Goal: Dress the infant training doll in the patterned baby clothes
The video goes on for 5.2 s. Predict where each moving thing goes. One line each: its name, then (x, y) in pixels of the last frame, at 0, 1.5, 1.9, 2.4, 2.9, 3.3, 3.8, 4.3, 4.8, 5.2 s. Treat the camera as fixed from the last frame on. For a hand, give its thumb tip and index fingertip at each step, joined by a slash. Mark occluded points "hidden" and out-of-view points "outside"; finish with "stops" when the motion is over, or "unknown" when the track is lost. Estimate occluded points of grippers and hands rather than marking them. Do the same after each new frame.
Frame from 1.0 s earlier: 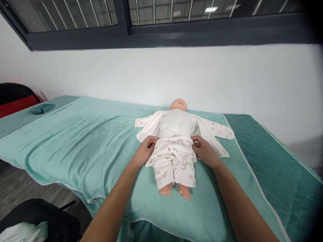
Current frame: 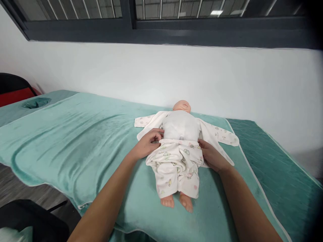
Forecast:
white patterned baby pants: (176, 166) (179, 161) (179, 163) (178, 165) (179, 158) stops
left hand: (161, 144)/(160, 143) (169, 137)/(171, 130) (164, 133)/(165, 130) (173, 141)/(169, 137) (174, 122)/(170, 124) (168, 121)/(165, 124) (164, 135)/(165, 132) (168, 132)/(168, 131) unknown
right hand: (192, 147)/(189, 142) (193, 141)/(191, 136) (197, 141)/(198, 138) (192, 146)/(195, 143) (189, 127)/(195, 130) (195, 126)/(198, 131) (196, 137)/(198, 134) (194, 137)/(193, 135) (193, 133)/(192, 128) (194, 132)/(192, 128)

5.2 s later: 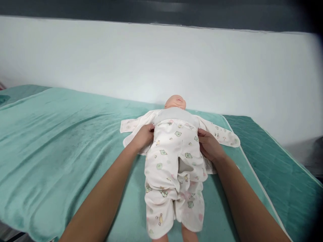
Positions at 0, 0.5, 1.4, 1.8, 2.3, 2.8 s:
white patterned baby pants: (175, 172) (174, 173) (174, 171) (173, 164) stops
left hand: (157, 135)/(159, 136) (161, 125)/(163, 125) (164, 120)/(163, 123) (164, 115)/(163, 117) (162, 110)/(161, 111) (159, 121)/(164, 115)
right hand: (191, 137)/(188, 131) (195, 130)/(195, 129) (188, 124)/(190, 130) (186, 117)/(188, 123) (186, 114)/(189, 120) (191, 124)/(186, 119)

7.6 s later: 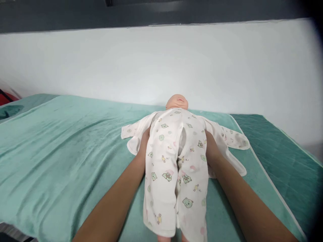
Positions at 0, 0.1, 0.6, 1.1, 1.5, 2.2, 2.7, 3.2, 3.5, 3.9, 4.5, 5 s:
white patterned baby pants: (177, 168) (176, 168) (176, 166) (176, 164) (176, 162) (175, 168) (176, 173) (177, 169) (178, 167) (179, 171) (180, 184) (179, 174)
infant training doll: (177, 126) (177, 126) (176, 127) (176, 126) (177, 128) (177, 136) stops
right hand: (192, 136)/(192, 135) (192, 135)/(191, 134) (199, 123)/(187, 124) (197, 124)/(190, 126) (197, 129)/(192, 127) (171, 241)/(172, 224) outside outside/(204, 240) outside outside outside (224, 231)/(220, 231)

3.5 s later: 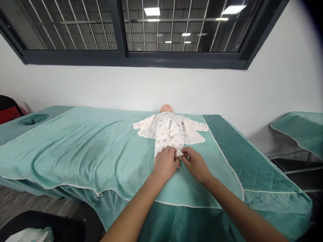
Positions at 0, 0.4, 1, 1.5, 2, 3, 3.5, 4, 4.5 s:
left hand: (176, 158)/(177, 155) (172, 156)/(175, 156) (165, 153)/(166, 151) (154, 147)/(156, 150) (160, 137)/(163, 133) (162, 134)/(163, 134) (161, 134)/(162, 134) (158, 138)/(158, 137) (153, 140)/(154, 142)
right hand: (183, 156)/(181, 156) (187, 161)/(186, 163) (191, 157)/(190, 163) (190, 155)/(189, 159) (183, 144)/(181, 138) (176, 142)/(174, 141) (176, 140)/(172, 137) unknown

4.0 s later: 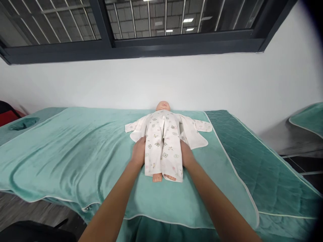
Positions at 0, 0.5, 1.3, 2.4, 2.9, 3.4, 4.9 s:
white patterned baby shirt: (186, 128) (185, 130) (164, 122) (165, 131) stops
left hand: (150, 143)/(151, 142) (145, 147)/(146, 148) (142, 125)/(143, 127) (161, 107)/(161, 108) (161, 109)/(162, 110) (162, 108)/(162, 110) (156, 109)/(159, 109)

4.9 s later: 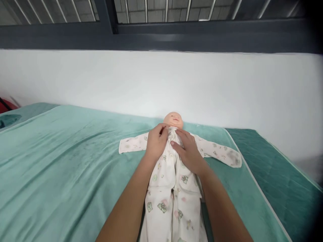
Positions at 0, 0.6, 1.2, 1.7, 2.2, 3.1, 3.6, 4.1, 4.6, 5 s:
white patterned baby shirt: (174, 156) (175, 160) (176, 160) (175, 159) (174, 160) (176, 160) (178, 163) stops
left hand: (169, 128)/(172, 128) (174, 142)/(173, 142) (174, 140)/(173, 144) (176, 139)/(175, 143) (177, 139)/(175, 145) (177, 160)/(176, 160) (180, 159)/(178, 160) (180, 159)/(178, 159) (182, 160)/(178, 156) (177, 161)/(179, 157)
right hand: (174, 142)/(174, 132) (178, 145)/(180, 145) (183, 143)/(180, 143) (180, 142)/(179, 141) (176, 145)/(175, 141) (180, 163)/(188, 170) (183, 158)/(185, 162) (181, 162)/(181, 158) (176, 165)/(178, 162) (175, 166)/(175, 162)

